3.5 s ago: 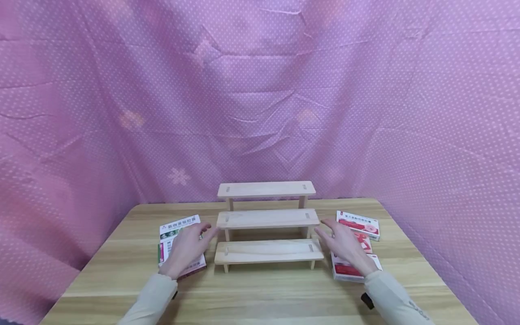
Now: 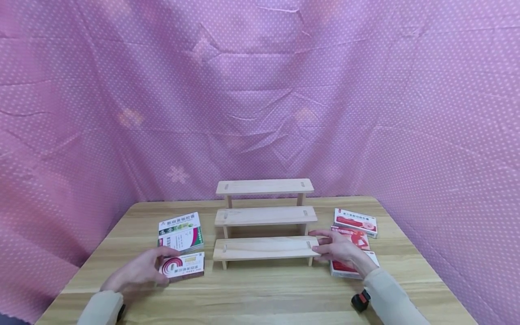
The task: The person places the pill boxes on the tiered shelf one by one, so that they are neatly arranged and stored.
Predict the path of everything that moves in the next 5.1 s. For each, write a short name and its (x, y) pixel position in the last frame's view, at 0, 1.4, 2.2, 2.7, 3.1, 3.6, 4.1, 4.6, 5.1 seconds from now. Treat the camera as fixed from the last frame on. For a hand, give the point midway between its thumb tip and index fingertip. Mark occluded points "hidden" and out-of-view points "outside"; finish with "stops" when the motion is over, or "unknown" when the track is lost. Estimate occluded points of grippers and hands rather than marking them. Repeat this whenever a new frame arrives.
white pill box with maroon arcs: (182, 266) (203, 209) (221, 192) (236, 187) (247, 185) (260, 185) (272, 183) (280, 184) (284, 184)
left hand: (171, 269) (197, 214) (210, 198) (222, 190) (233, 189) (248, 190) (260, 188) (268, 187) (273, 186)

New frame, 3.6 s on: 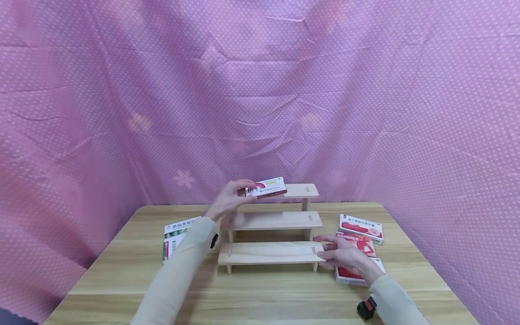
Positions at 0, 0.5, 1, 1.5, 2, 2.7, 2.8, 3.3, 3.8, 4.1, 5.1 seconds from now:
white pill box with maroon arcs: (266, 189) (277, 187) (285, 188) (289, 188) stops
left hand: (253, 194) (265, 191) (274, 191) (278, 189) (277, 186) (279, 186) (279, 186) (277, 185) (262, 183) (251, 188) (214, 211)

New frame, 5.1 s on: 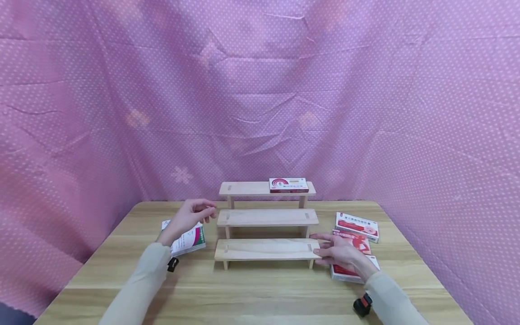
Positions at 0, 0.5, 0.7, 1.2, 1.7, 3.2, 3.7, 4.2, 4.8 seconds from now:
white, magenta and green pill box: (184, 243) (184, 243) (184, 243) (184, 243) (184, 243) (185, 244) (188, 233) (192, 216) (201, 199)
left hand: (212, 208) (199, 221) (192, 224) (182, 233) (177, 239) (173, 248) (174, 236) (177, 222) (187, 207)

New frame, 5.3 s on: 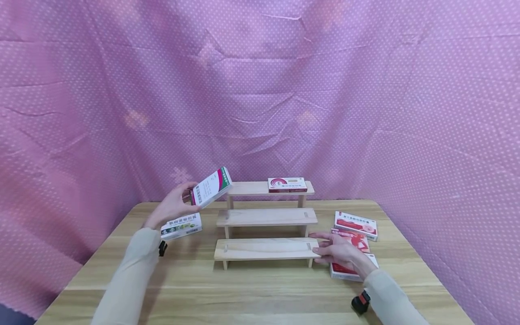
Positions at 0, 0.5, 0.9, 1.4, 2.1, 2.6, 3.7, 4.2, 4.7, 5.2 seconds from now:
white, magenta and green pill box: (210, 189) (223, 184) (233, 182) (240, 181) (246, 185) stops
left hand: (197, 197) (207, 190) (215, 187) (222, 186) (228, 183) (228, 181) (229, 182) (230, 181) (223, 180) (213, 187)

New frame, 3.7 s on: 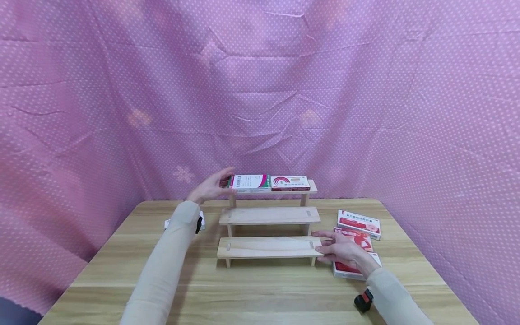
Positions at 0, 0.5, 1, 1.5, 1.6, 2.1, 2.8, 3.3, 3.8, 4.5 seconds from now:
left hand: (232, 180) (232, 180) (226, 179) (216, 186) (214, 189) (198, 206) (183, 217) (175, 222) (173, 222) (173, 230)

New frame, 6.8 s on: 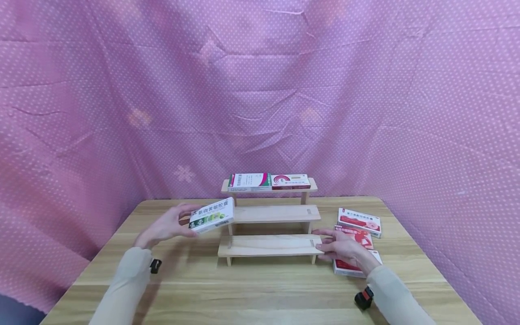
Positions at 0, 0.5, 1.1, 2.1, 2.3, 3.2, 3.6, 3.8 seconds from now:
white pill box with green pictures: (211, 215) (227, 218) (242, 217) (249, 212) stops
left hand: (196, 221) (211, 220) (226, 217) (230, 211) (230, 211) (229, 212) (220, 215) (218, 220)
right hand: (311, 238) (311, 238) (311, 238) (311, 238) (311, 238) (311, 239) (319, 239) (327, 239)

